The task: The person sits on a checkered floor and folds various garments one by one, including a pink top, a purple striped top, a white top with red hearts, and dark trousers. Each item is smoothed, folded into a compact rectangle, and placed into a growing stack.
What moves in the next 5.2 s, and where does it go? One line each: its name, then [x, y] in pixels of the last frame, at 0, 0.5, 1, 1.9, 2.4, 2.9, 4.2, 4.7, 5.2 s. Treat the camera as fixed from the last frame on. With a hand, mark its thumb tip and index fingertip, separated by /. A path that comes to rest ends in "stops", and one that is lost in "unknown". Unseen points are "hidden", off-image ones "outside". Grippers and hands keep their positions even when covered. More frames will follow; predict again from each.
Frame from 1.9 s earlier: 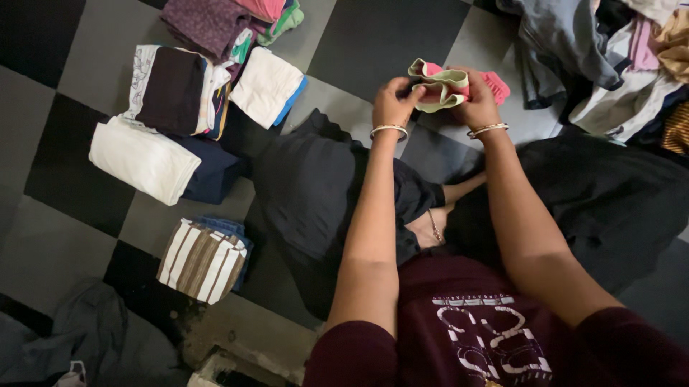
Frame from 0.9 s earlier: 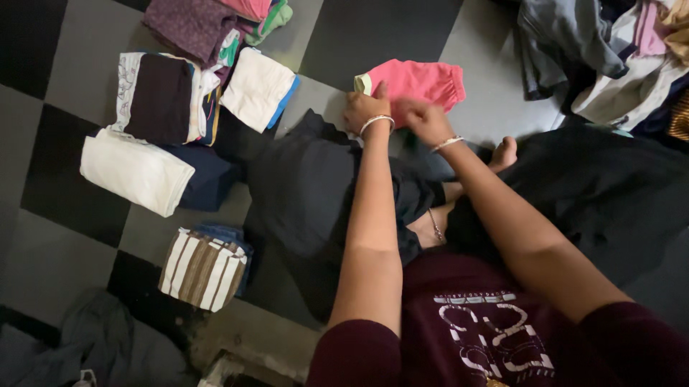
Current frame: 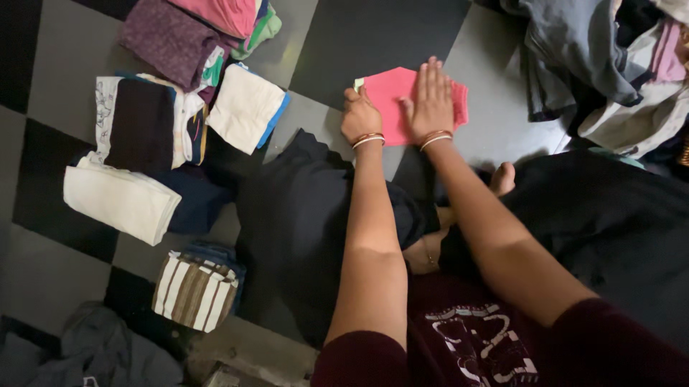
coral pink shorts with light green waistband: [404, 104] [407, 103] [434, 90] [449, 88] [432, 101] [415, 107] hidden hidden hidden
left hand: [364, 88]/[353, 98] [362, 85]/[351, 98] [442, 84]/[422, 60] [447, 133]/[440, 103] [438, 154]/[442, 130] [390, 110]/[382, 106] unknown
right hand: [401, 97]/[426, 65] [432, 92]/[457, 61] [471, 82]/[470, 60] [417, 121]/[410, 107] [430, 83]/[426, 54] [445, 99]/[466, 89] [393, 129]/[414, 93] stops

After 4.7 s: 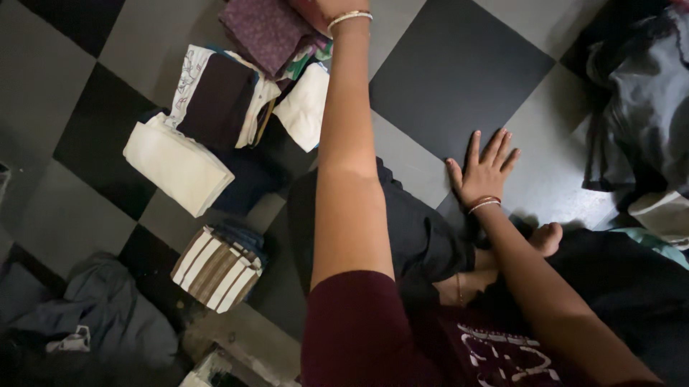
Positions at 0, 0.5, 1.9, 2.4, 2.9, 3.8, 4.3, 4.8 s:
light pink underwear: outside outside outside outside outside [463, 169] stops
cream underwear: hidden hidden hidden hidden hidden [522, 119] [581, 155] [587, 158]
grey garment with dark trim: [643, 113] [643, 113] [643, 113] [643, 113] [643, 113] [643, 113] [643, 113] outside
right hand: [449, 159]/[479, 132] [449, 160]/[478, 133] [548, 140]/[576, 111] [685, 141]/outside outside [506, 161]/[531, 128] [573, 172]/[601, 162] [623, 117]/[637, 109]

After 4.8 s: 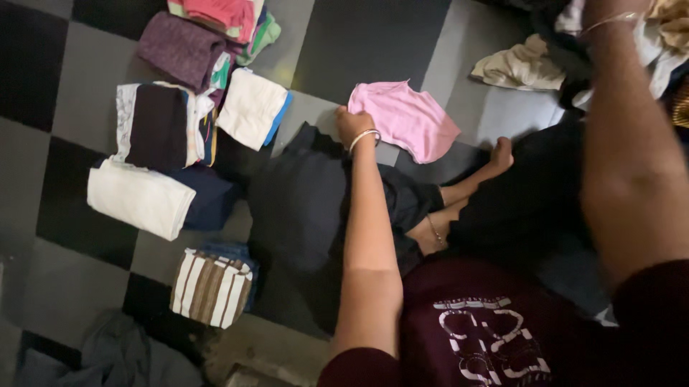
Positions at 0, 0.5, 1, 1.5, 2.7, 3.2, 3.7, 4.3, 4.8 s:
light pink underwear: [404, 118] [399, 118] [403, 114] [403, 117] [394, 93] [409, 92] [435, 99] [424, 86] [427, 85]
cream underwear: [517, 67] [517, 67] [509, 68] [564, 25] stops
grey garment with dark trim: [616, 28] [681, 33] [676, 44] stops
purple striped garment: [571, 17] [529, 31] stops
left hand: [358, 111]/[345, 108] [354, 110]/[344, 107] [354, 112]/[346, 108] [365, 96]/[348, 104] [383, 98]/[380, 94] [403, 83]/[403, 83] [422, 90]/[399, 54] [379, 73]/[390, 68] [364, 70]/[378, 63]
right hand: [543, 16]/[554, 3] [529, 41]/[542, 24] [531, 30]/[533, 15] [534, 41]/[538, 23] [401, 116]/[403, 102] [431, 83]/[426, 78] [457, 62]/[444, 70] [467, 73]/[467, 62] [481, 75]/[459, 72]

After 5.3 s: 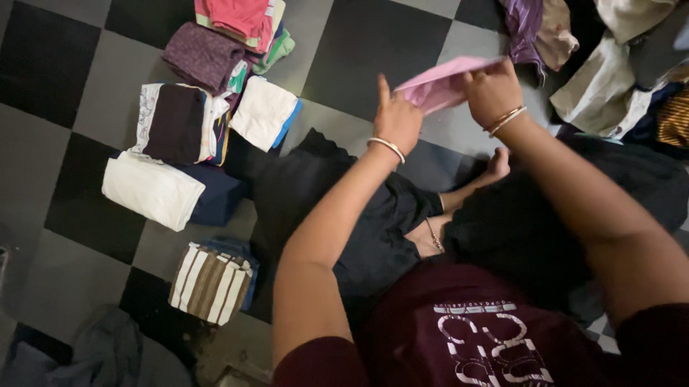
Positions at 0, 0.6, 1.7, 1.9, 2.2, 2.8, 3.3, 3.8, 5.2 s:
light pink underwear: [441, 84] [444, 41] [425, 84] [424, 83] [427, 92] [438, 116] [426, 87] [430, 83] [420, 89]
left hand: [418, 123]/[414, 106] [397, 98]/[396, 89] [385, 88]/[384, 87] [379, 84]/[385, 76] [378, 86]/[385, 80] [391, 96]/[389, 81] [406, 103]/[406, 90] [425, 139]/[398, 97] [399, 107]/[394, 108]
right hand: [474, 92]/[472, 85] [471, 87]/[469, 78] [463, 88]/[467, 76] [463, 83]/[468, 75] [466, 78]/[474, 66] [482, 80]/[478, 53] [433, 90]/[426, 82] [412, 102]/[420, 71] [419, 113]/[408, 91]

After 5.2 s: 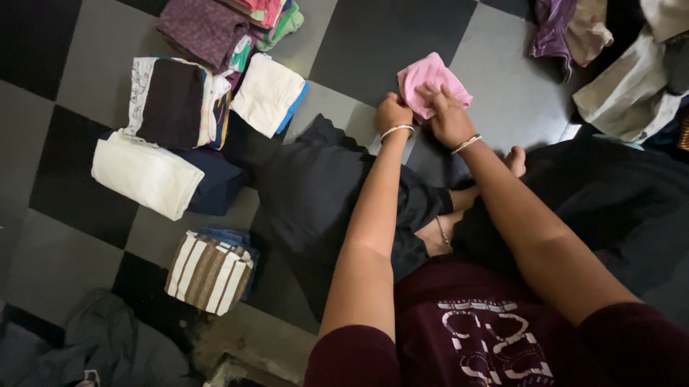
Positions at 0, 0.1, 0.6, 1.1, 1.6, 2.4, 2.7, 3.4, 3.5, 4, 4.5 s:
light pink underwear: [433, 84] [436, 87] [437, 95] [436, 97] [435, 90] [443, 90] [431, 97] [434, 95] [421, 98] [432, 88] [429, 88]
left hand: [407, 100]/[401, 101] [404, 101]/[401, 102] [423, 92]/[406, 89] [423, 90]/[407, 75] [413, 93]/[406, 68] [420, 106]/[414, 75] [433, 121]/[402, 86] [415, 100]/[402, 97] [406, 92]/[394, 89] [448, 111]/[445, 97] [437, 123]/[432, 100]
right hand: [432, 112]/[423, 87] [439, 118]/[420, 94] [441, 127]/[428, 124] [444, 133]/[432, 128] [461, 118]/[433, 108] [413, 108]/[418, 79] [428, 107]/[445, 72] [448, 86]/[436, 76] [478, 70]/[449, 65] [490, 65]/[466, 64] [446, 90]/[449, 68]

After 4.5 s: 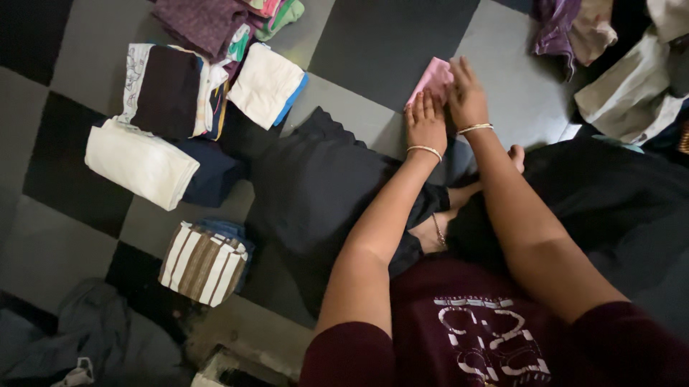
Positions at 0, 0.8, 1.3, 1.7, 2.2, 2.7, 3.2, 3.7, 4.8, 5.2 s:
coral pink shorts with light green waistband: [264, 4] hidden hidden hidden [388, 33] [383, 31] [383, 31] [383, 31] [335, 18] [325, 36]
light pink underwear: [431, 82] [330, 11] [327, 27] [327, 27] [327, 27] [337, 9] [407, 25] [419, 7] [338, 5] [323, 23]
left hand: [438, 118]/[433, 94] [337, 45]/[330, 30] unknown
right hand: [448, 85]/[452, 62] [446, 94]/[457, 67] [448, 95]/[459, 68] [446, 95]/[458, 69] [445, 97]/[458, 70] [446, 99]/[458, 70] [446, 98]/[458, 71] [447, 95]/[458, 70] [446, 96]/[458, 68] [510, 63]/[518, 48]

